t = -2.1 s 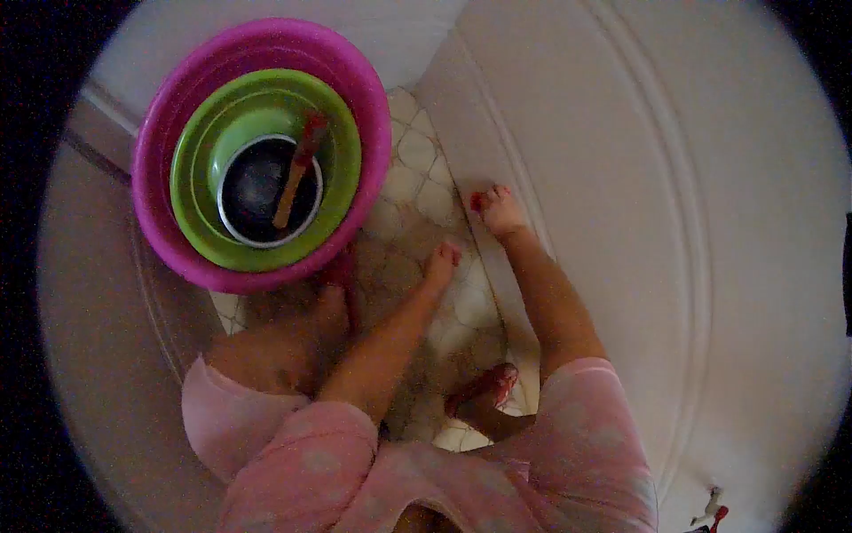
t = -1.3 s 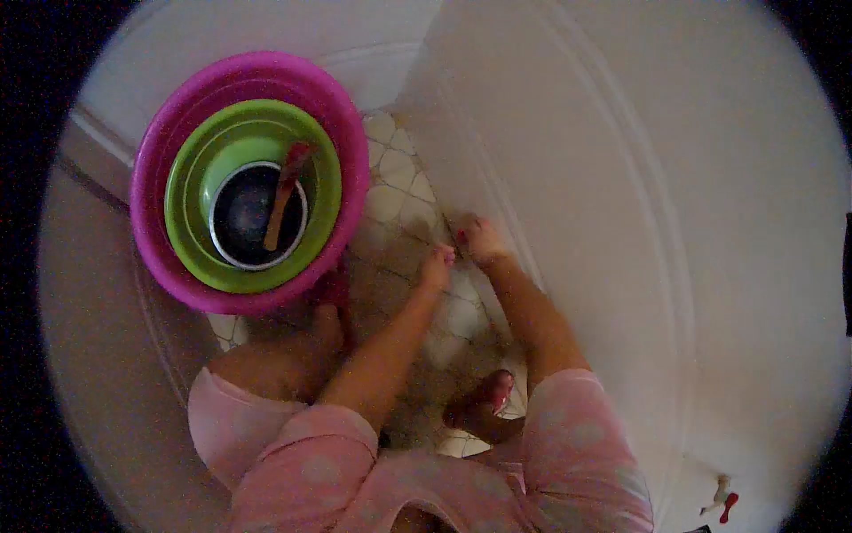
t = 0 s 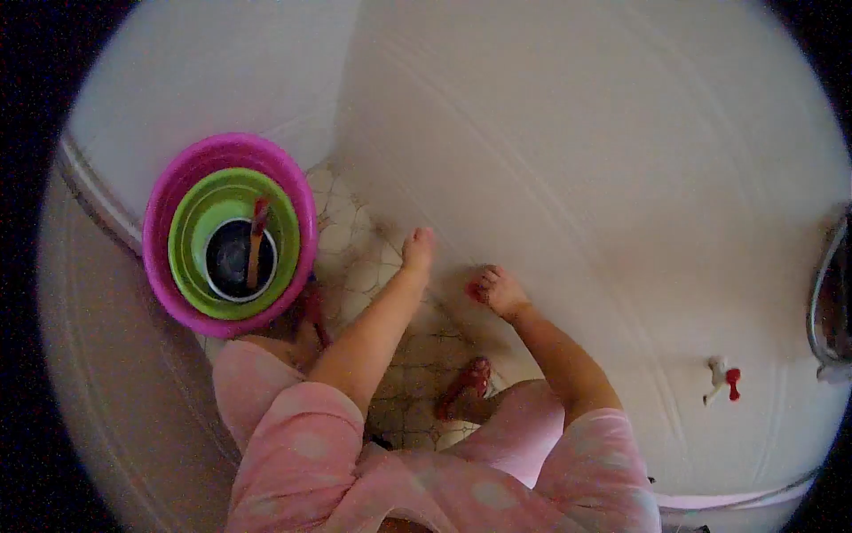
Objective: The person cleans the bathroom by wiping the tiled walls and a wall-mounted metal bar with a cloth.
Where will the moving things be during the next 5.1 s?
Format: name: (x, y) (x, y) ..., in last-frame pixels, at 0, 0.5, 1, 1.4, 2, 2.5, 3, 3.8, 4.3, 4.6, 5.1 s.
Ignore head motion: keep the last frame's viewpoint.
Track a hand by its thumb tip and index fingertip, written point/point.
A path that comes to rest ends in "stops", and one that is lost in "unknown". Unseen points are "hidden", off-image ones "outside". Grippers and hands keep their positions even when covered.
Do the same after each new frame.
red cleaning cloth: (478, 289) (537, 264) (552, 319) (603, 346) (740, 310) (759, 295) (758, 317) (715, 353) (702, 348) (643, 348) (737, 308)
left hand: (424, 227)/(430, 230) (547, 251)/(539, 244) (551, 279)/(554, 268) (568, 290)/(564, 280) (574, 285)/(570, 280) (565, 289)/(564, 286) (549, 292)/(549, 291) (563, 300)/(561, 296) (581, 312)/(575, 307) (588, 315)/(579, 306) (580, 306)/(575, 300)
right hand: (482, 293)/(475, 284) (541, 274)/(550, 248) (564, 318)/(566, 301) (634, 338)/(630, 327) (726, 292)/(751, 286) (747, 285)/(768, 272) (753, 291)/(772, 288) (702, 339)/(721, 343) (684, 335)/(706, 337) (626, 352)/(638, 336) (722, 301)/(743, 291)

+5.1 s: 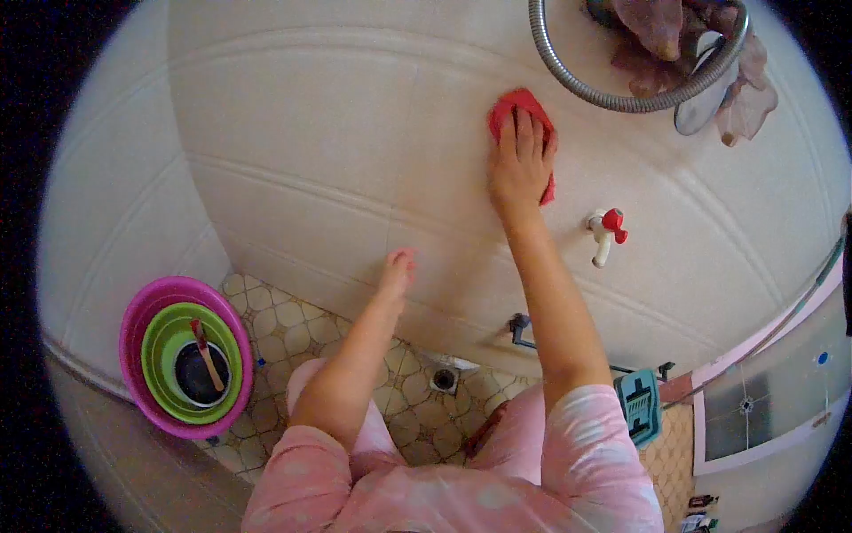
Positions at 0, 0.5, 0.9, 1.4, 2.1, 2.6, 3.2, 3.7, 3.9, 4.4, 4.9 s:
red cleaning cloth: (523, 135) (445, 231) (537, 226) (450, 195) (544, 286) (474, 262) (492, 281) (515, 276) (456, 239) (511, 241) (577, 250)
left hand: (408, 252)/(410, 250) (405, 258)/(406, 255) (406, 257)/(407, 255) (395, 254)/(395, 250) (414, 258)/(408, 253) (406, 260)/(405, 256) (398, 255)/(394, 251) (397, 251)/(393, 248) (398, 254)/(396, 249) (410, 252)/(407, 250) (413, 257)/(412, 255)
right hand: (498, 143)/(508, 114) (433, 253)/(419, 230) (523, 248)/(528, 223) (424, 212)/(429, 187) (538, 308)/(522, 288) (467, 286)/(448, 262) (494, 306)/(469, 286) (511, 299)/(490, 276) (450, 263)/(432, 237) (506, 265)/(492, 238) (555, 266)/(568, 247)

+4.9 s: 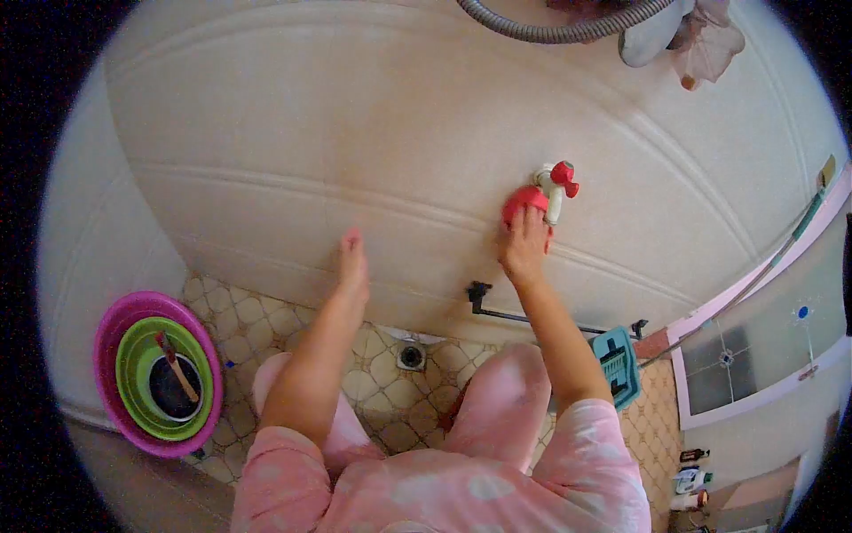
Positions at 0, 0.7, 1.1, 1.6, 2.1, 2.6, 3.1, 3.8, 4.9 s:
red cleaning cloth: (527, 209) (467, 194) (534, 247) (374, 215) (473, 245) (466, 255) (379, 245) (456, 232) (353, 269)
left hand: (358, 235)/(358, 232) (353, 233)/(355, 229) (363, 237)/(364, 235) (348, 234)/(350, 230) (357, 235)/(358, 231) (357, 247)/(358, 244) (341, 238)/(344, 236) (328, 256)/(326, 254) (311, 251)/(310, 250)
right hand: (505, 228)/(517, 207) (461, 221)/(455, 192) (523, 269)/(524, 245) (369, 240)/(351, 218) (474, 274)/(460, 248) (468, 282)/(452, 261) (384, 271)/(359, 251) (457, 258)/(441, 234) (361, 288)/(344, 277)

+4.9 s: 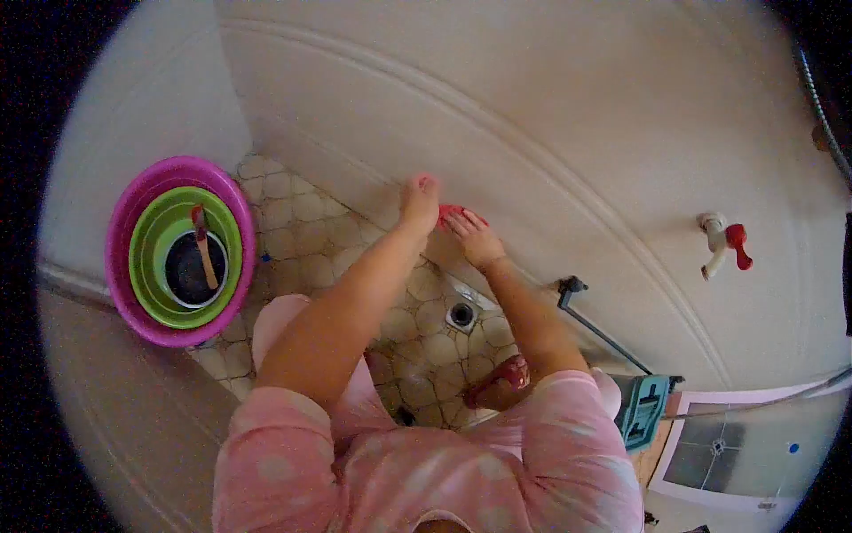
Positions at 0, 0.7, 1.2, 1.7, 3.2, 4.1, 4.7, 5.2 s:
red cleaning cloth: (459, 217) (526, 222) (481, 243) (606, 248) (518, 288) (479, 250) (432, 209) (471, 239)
left hand: (432, 181)/(427, 179) (456, 191)/(450, 188) (467, 188)/(464, 190) (482, 196)/(479, 194) (436, 292)/(432, 285) (411, 285)/(408, 281) (415, 287)/(412, 282) (417, 281)/(416, 279)
right hand: (460, 239)/(445, 221) (514, 246)/(512, 219) (484, 266)/(470, 247) (597, 271)/(596, 240) (513, 304)/(508, 288) (480, 273)/(470, 251) (428, 231)/(418, 208) (470, 262)/(462, 237)

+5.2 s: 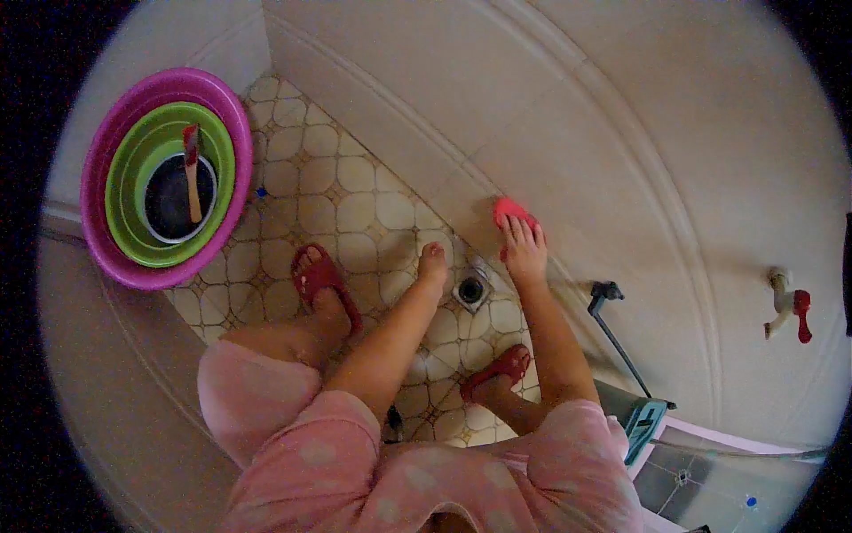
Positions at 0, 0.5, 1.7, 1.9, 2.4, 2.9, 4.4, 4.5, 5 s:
red cleaning cloth: (515, 220) (506, 200) (510, 263) (476, 219) (432, 191) (499, 263) (502, 252) (486, 227) (489, 226)
left hand: (440, 248)/(438, 244) (440, 225)/(439, 223) (420, 241)/(420, 239) (420, 240)/(421, 239) (423, 245)/(420, 245) (421, 243)/(419, 244) (422, 253)/(421, 254) (423, 254)/(422, 253) (431, 246)/(430, 246)
right hand: (507, 245)/(506, 215) (497, 224)/(492, 195) (511, 280)/(503, 261) (476, 241)/(465, 222) (431, 207)/(423, 187) (494, 269)/(486, 254) (502, 268)/(492, 250) (485, 248)/(474, 228) (490, 248)/(480, 228)

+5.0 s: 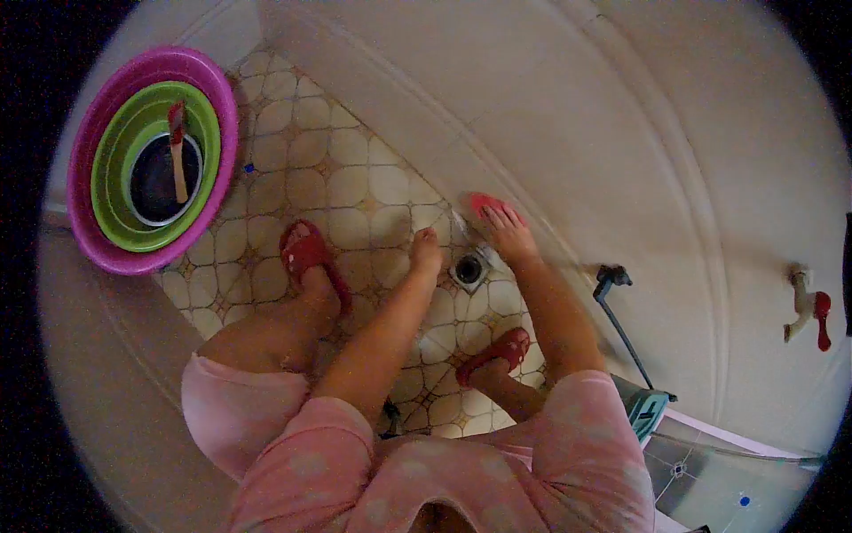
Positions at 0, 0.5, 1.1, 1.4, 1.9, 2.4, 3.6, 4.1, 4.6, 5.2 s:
red cleaning cloth: (493, 209) (545, 251) (499, 169) (557, 250) (526, 248) (434, 180) (518, 273) (475, 222) (526, 271) (515, 234)
left hand: (433, 230)/(432, 230) (434, 239)/(432, 240) (439, 229)/(441, 230) (451, 240)/(452, 240) (432, 235)/(432, 235) (416, 232)/(412, 232) (425, 250)/(425, 251) (422, 249)/(423, 249) (444, 249)/(443, 250) (449, 252)/(449, 253)
right hand: (493, 231)/(483, 212) (541, 271)/(532, 248) (490, 201)/(487, 166) (550, 271)/(546, 248) (522, 269)/(513, 248) (432, 195)/(426, 177) (518, 286)/(510, 270) (472, 240)/(465, 221) (530, 288)/(522, 271) (513, 253)/(502, 236)

